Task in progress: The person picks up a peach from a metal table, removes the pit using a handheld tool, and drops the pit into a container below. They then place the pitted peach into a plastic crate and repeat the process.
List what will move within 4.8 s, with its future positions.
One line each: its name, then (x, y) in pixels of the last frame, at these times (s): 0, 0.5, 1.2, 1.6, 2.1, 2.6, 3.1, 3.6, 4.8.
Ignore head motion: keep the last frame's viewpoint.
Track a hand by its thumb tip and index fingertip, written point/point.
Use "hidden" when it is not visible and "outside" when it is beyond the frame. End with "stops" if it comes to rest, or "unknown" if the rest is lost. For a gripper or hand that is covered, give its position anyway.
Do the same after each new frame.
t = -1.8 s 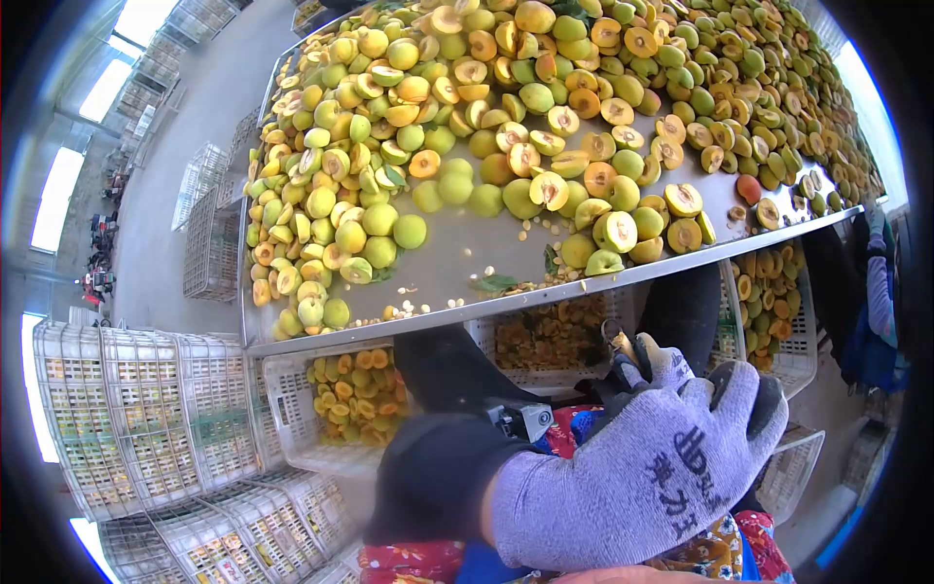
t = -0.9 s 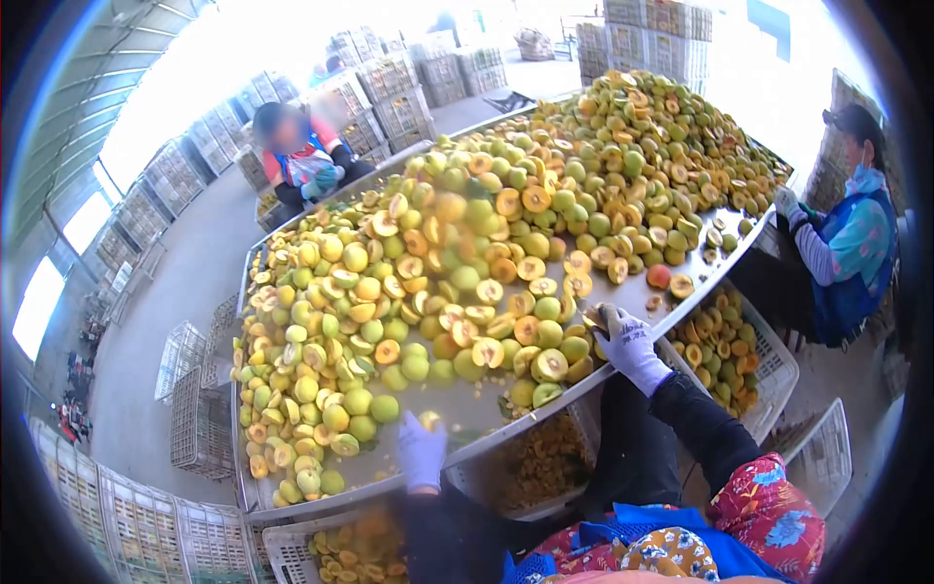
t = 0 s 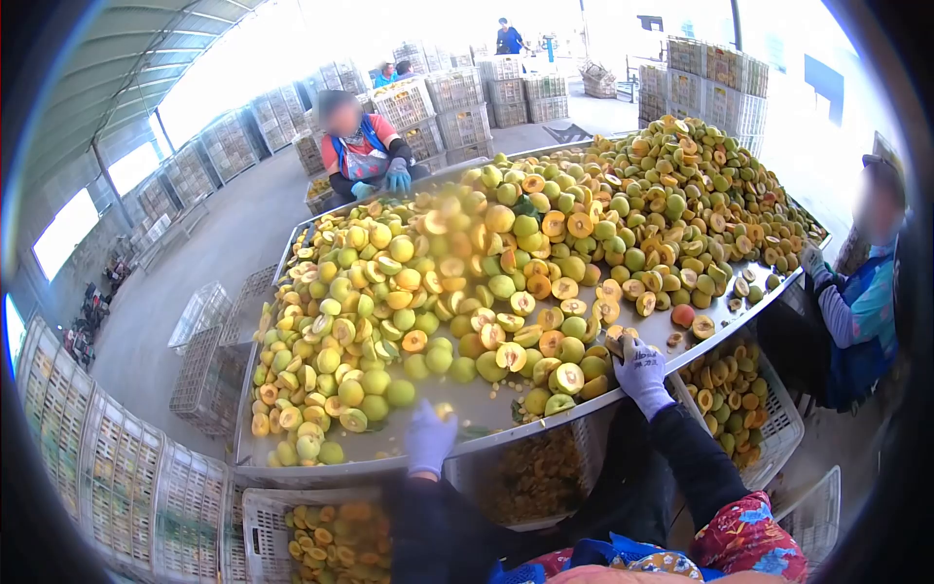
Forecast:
wooden-handled pitting tool: (614, 346) (611, 344) (612, 345) (615, 344) (615, 344) (709, 340) (732, 361) (713, 420) (631, 499)
right hand: (617, 356)/(625, 343) (616, 357)/(624, 343) (616, 357)/(625, 345) (624, 355)/(626, 347) (621, 356)/(627, 347) (699, 350)/(710, 347) (724, 380)/(739, 359) (708, 456)/(736, 411) (660, 530)/(655, 493)

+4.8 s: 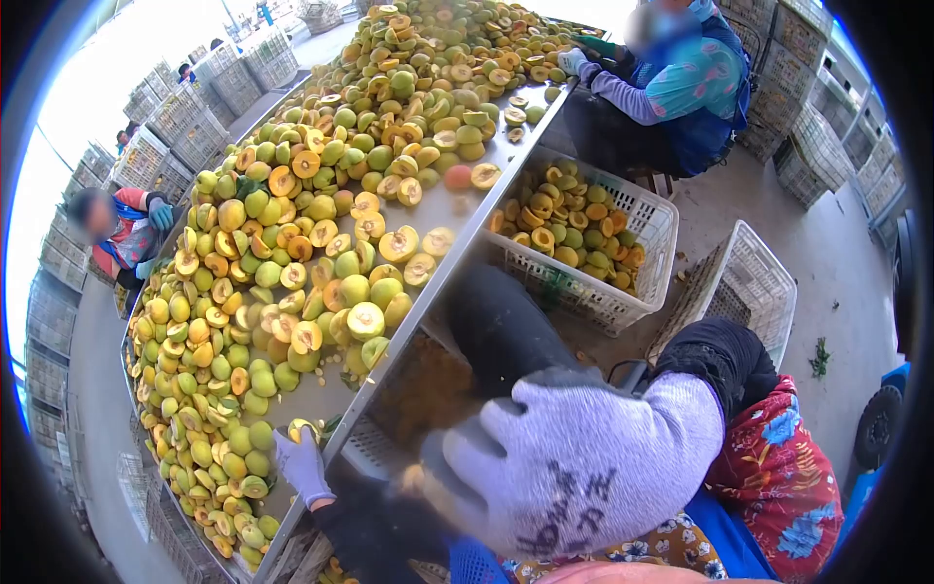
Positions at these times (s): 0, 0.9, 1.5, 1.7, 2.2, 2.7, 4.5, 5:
wooden-handled pitting tool: (416, 479) (474, 489) (468, 495) (466, 497) (461, 501) (419, 500) (323, 570) (316, 525)
right hand: (499, 489)/(449, 453) (572, 510)/(525, 465) (571, 496)/(523, 461) (568, 497)/(519, 466) (557, 489)/(499, 462) (492, 491)/(467, 455) (404, 563)/(381, 549) (406, 567)/(383, 554)

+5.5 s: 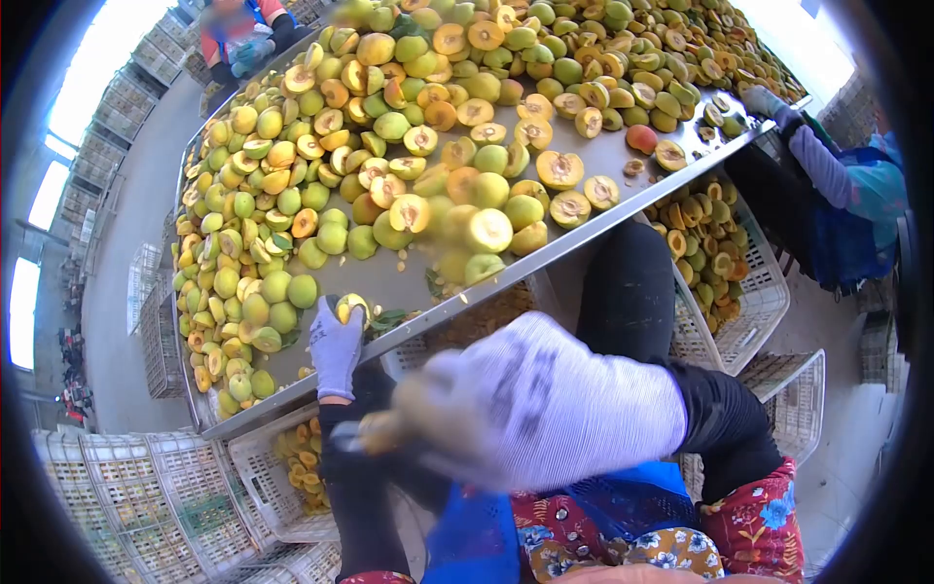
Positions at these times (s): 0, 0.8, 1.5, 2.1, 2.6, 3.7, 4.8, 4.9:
wooden-handled pitting tool: (376, 432) (576, 155) (573, 154) (574, 156) (573, 155) (449, 356) (473, 363) (468, 364)
yellow peach half: (352, 310) (372, 281) hidden hidden hidden hidden hidden hidden
yellow-orange peach half: hidden hidden hidden (390, 178) (367, 253) (433, 336) (461, 347) (460, 348)
left hand: (359, 308)/(338, 303) (324, 131)/(297, 126) (360, 85)/(338, 74) (396, 189)/(390, 161) (347, 247)/(375, 229) (398, 329)/(417, 322) (439, 340)/(448, 335) (438, 341)/(447, 336)
right hand: (440, 435)/(434, 403) (588, 175)/(589, 149) (585, 173)/(588, 148) (585, 174)/(589, 150) (584, 183)/(587, 156) (447, 377)/(465, 377) (469, 368)/(484, 399) (472, 364)/(481, 400)

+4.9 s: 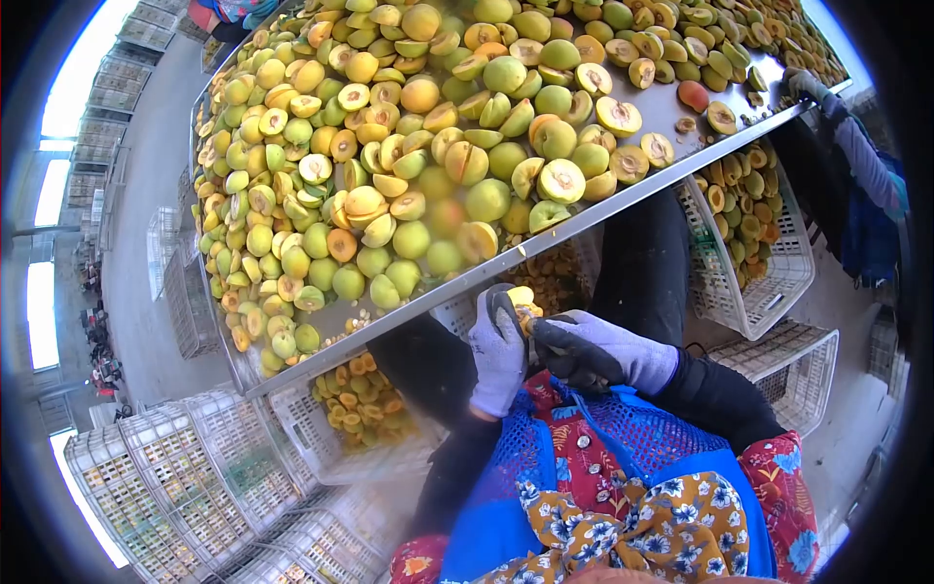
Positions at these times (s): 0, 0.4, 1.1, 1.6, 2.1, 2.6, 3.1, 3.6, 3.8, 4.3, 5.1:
wooden-handled pitting tool: (534, 323) (551, 331) (564, 308) (562, 301) (568, 295) (573, 289) (546, 298) (543, 318) (545, 317) (546, 319) (539, 323)
yellow-orange peach half: (522, 304) (526, 312) (364, 363) hidden hidden hidden hidden hidden hidden hidden hidden
yellow-green peach half: (477, 241) (477, 241) (477, 241) (477, 241) (486, 206) (499, 153) (518, 290) (522, 301) (525, 301) (521, 303) (523, 309)
left hand: (502, 298)/(509, 290) (504, 300)/(518, 289) (378, 352)/(353, 341) (473, 242)/(456, 216) (514, 44)/(495, 42) (473, 117)/(492, 127) (484, 268)/(518, 261) (495, 285)/(511, 278) (502, 286)/(516, 282) (474, 283)/(515, 268) (501, 285)/(522, 283)
right hand: (540, 323)/(545, 357) (553, 313)/(554, 351) (570, 298)/(568, 334) (565, 304)/(572, 330) (542, 312)/(540, 332) (574, 296)/(573, 310) (554, 326)/(569, 308) (546, 339)/(562, 327) (546, 341)/(557, 328) (548, 336)/(561, 327) (539, 340)/(553, 336)

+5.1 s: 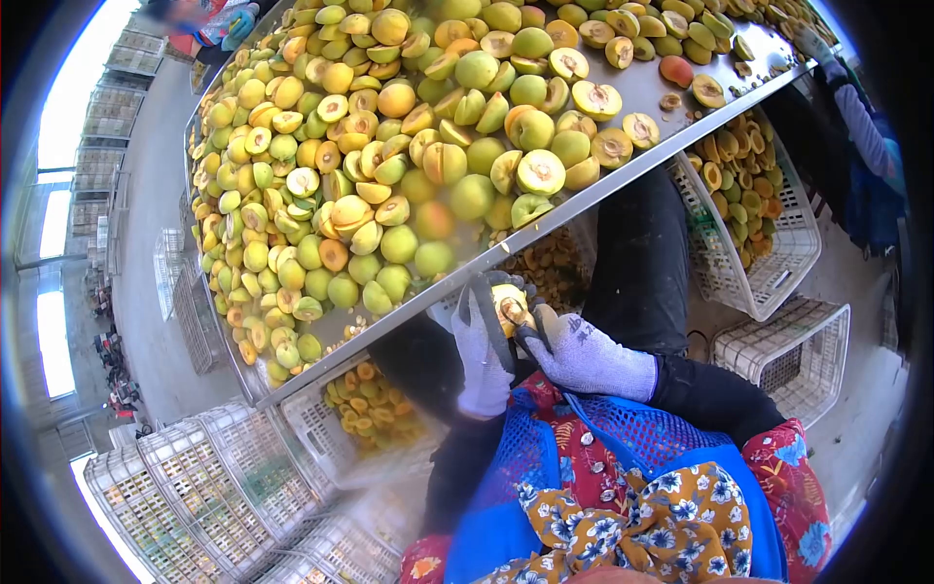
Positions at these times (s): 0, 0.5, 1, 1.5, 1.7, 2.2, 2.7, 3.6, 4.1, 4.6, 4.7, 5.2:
wooden-handled pitting tool: (525, 320) (537, 330) (540, 334) (537, 339) (546, 322) (541, 305) (537, 306) (541, 305) (513, 312) (510, 321) (513, 322) (532, 323)
yellow-green peach half: (508, 307) (520, 310) (527, 312) (525, 311) (480, 312) (415, 333) (421, 338) hidden hidden hidden hidden hidden
orange peach half: (334, 255) (334, 255) (334, 255) (334, 255) (334, 255) (334, 255) (334, 255) (334, 249) (444, 292) (492, 303) (496, 303) (515, 302)
left hand: (480, 285)/(504, 280) (488, 283)/(518, 285) (496, 284)/(532, 292) (507, 289)/(531, 286) (477, 305)/(468, 290) (421, 323)/(402, 311) (421, 337)/(408, 313) (336, 259)/(309, 240) (409, 279)/(438, 273) (455, 289)/(487, 283) (460, 292)/(487, 284) (476, 285)/(503, 275)
right hand: (525, 337)/(541, 332) (537, 319)/(547, 357) (541, 320)/(549, 356) (545, 319)/(550, 353) (554, 304)/(554, 345) (546, 295)/(552, 331) (539, 300)/(547, 331) (543, 308)/(554, 334) (523, 326)/(532, 311) (520, 344)/(535, 327) (519, 348)/(533, 335) (544, 303)/(547, 342)

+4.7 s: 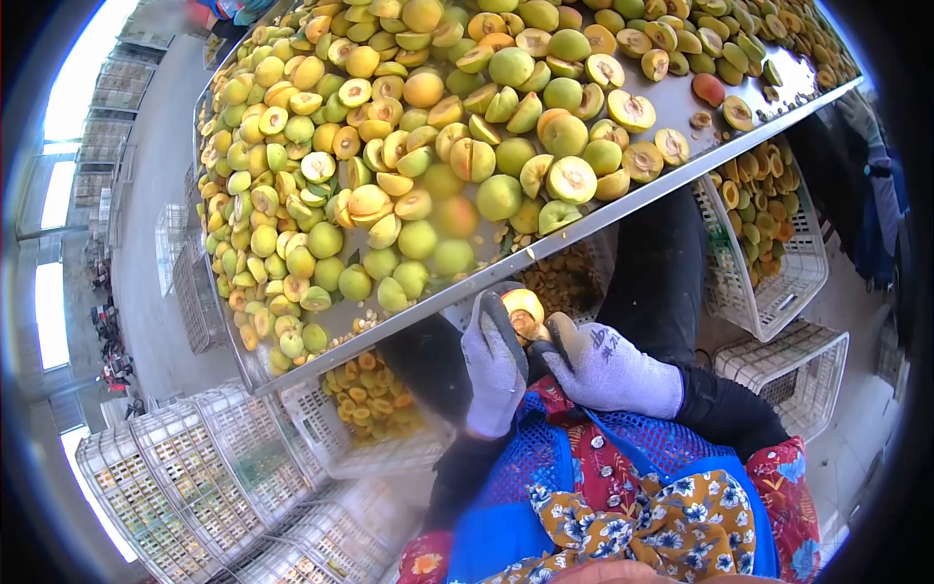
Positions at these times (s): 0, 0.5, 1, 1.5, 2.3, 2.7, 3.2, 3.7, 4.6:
wooden-handled pitting tool: (539, 333) (559, 336) (559, 311) (577, 300) (544, 325) (562, 308) (549, 326) (547, 329) (557, 338)
orange peach half: (521, 311) (540, 311) hidden hidden hidden hidden hidden hidden hidden
yellow-orange peach half: (368, 201) (368, 201) (368, 201) (375, 222) (525, 306) (517, 293) (528, 307) (531, 307) (548, 316)
left hand: (488, 299)/(514, 292) (504, 293)/(529, 283) (348, 283)/(319, 275) (360, 219)/(375, 215) (495, 296)/(504, 284) (484, 282)/(512, 267) (499, 299)/(517, 271) (507, 297)/(521, 280) (529, 305)/(542, 299)
right hand: (543, 359)/(557, 347) (572, 316)/(573, 357) (562, 331)/(552, 306) (582, 314)/(580, 274) (549, 350)/(554, 339) (562, 330)/(569, 317) (548, 344)/(552, 342) (551, 342)/(544, 357) (564, 338)/(560, 369)

